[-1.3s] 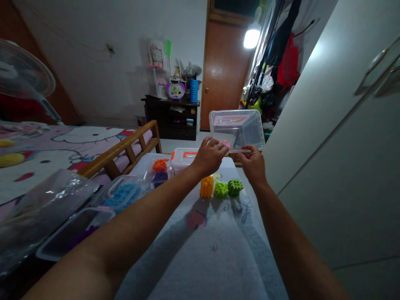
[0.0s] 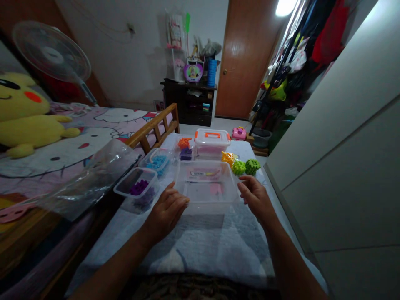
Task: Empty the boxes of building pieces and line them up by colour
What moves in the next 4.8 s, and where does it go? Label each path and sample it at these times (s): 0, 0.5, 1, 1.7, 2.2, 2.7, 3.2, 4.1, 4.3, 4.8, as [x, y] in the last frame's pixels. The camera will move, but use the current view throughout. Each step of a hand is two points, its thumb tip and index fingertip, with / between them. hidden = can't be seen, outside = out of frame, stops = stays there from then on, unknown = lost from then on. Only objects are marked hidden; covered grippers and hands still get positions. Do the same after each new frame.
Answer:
large clear plastic box: [205, 186] [214, 191] stops
stack of yellow building pieces: [229, 157] [229, 157] [229, 157] [229, 157] [229, 157] [226, 156] [226, 157] [229, 151] [221, 153] [197, 198]
left hand: [183, 204]/[189, 203] [192, 211]/[199, 210] [188, 202]/[188, 183] [178, 173]/[182, 167] unknown
right hand: [238, 184]/[239, 181] [238, 181]/[240, 174] [240, 180]/[242, 176] [245, 177]/[241, 178] [234, 160]/[235, 152] [226, 167]/[226, 150] [226, 166]/[225, 152] [228, 159]/[228, 145] [221, 164]/[218, 144] [202, 208]/[197, 195]

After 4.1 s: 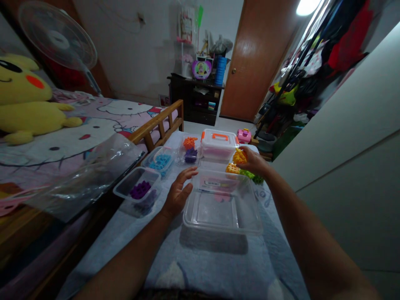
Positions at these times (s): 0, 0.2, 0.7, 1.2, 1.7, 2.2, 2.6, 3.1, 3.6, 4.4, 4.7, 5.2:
stack of yellow building pieces: [239, 157] [233, 159] [202, 205] [200, 208] [198, 213] stops
stack of yellow building pieces: [233, 169] [233, 169] [233, 169] [233, 169] [233, 169] [233, 169] [232, 169] [228, 170] [228, 169] [215, 202] [211, 204] [215, 201]
left hand: [192, 183]/[198, 175] [192, 183]/[198, 175] [192, 184]/[200, 180] stops
right hand: [237, 165]/[237, 149] [231, 171]/[229, 149] [207, 217]/[201, 202] [203, 219]/[198, 198] [202, 218]/[202, 217] [228, 165]/[226, 167] [231, 176]/[229, 162] [228, 173]/[227, 166] [226, 172]/[226, 167] [218, 208]/[211, 195] [213, 206]/[210, 196] [214, 212]/[210, 186]

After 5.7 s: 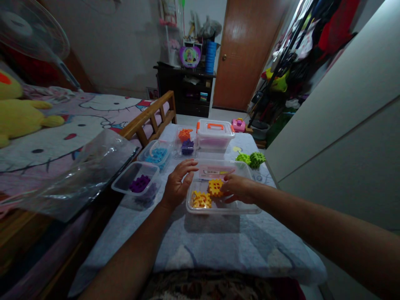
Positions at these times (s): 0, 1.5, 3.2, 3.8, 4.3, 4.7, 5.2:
stack of yellow building pieces: [216, 188] [202, 184] stops
stack of light green building pieces: [243, 158] [242, 159] hidden [221, 202] stops
right hand: [218, 192]/[213, 185] [245, 167]/[241, 145] unknown

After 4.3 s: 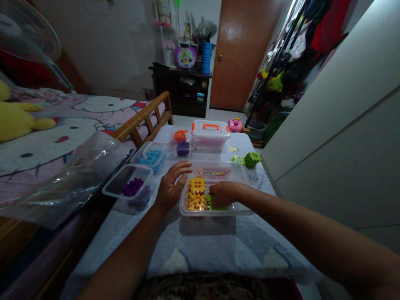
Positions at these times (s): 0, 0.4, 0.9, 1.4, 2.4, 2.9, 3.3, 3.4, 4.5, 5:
stack of light green building pieces: [238, 160] [238, 160] [238, 160] [234, 160] [213, 181] [211, 190] [210, 191] [210, 191] hidden hidden
right hand: [215, 206]/[215, 199] [213, 208]/[214, 205] [239, 151]/[234, 148] [238, 164]/[232, 156] [220, 189]/[210, 175] [211, 193]/[210, 187] [215, 194]/[211, 186] [216, 195]/[211, 186] unknown

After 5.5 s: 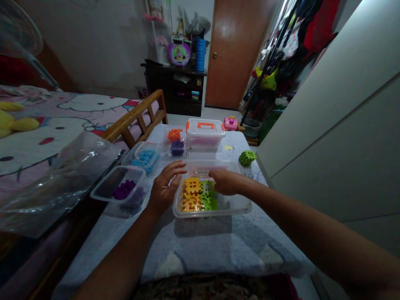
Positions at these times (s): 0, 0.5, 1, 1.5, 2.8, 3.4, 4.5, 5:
stack of dark green building pieces: [248, 157] [248, 157] [246, 157] [246, 155] [219, 200] [219, 201] [223, 200] [223, 200]

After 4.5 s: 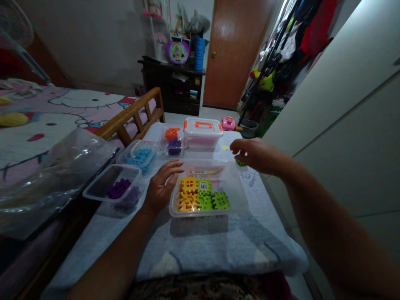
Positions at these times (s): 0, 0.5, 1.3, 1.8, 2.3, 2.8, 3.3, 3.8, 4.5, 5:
stack of dark green building pieces: [241, 162] [240, 161] [231, 164] [213, 187] [213, 186] [215, 185] [215, 189] [215, 189] [218, 184] [216, 182]
left hand: [176, 176]/[183, 173] [175, 176]/[183, 173] [175, 175]/[183, 173] [176, 175]/[184, 174] [176, 176]/[184, 174] [176, 176]/[184, 174] [176, 176]/[184, 174] [176, 176]/[184, 174] [172, 172]/[178, 161] [170, 173]/[175, 162]
right hand: [236, 159]/[230, 155] [244, 168]/[237, 152] [234, 174]/[221, 160] [217, 183]/[213, 177] [214, 179]/[213, 178] [218, 181]/[217, 181] [213, 183]/[212, 184] [216, 181]/[209, 181] [231, 178]/[227, 180] [227, 183]/[223, 181]

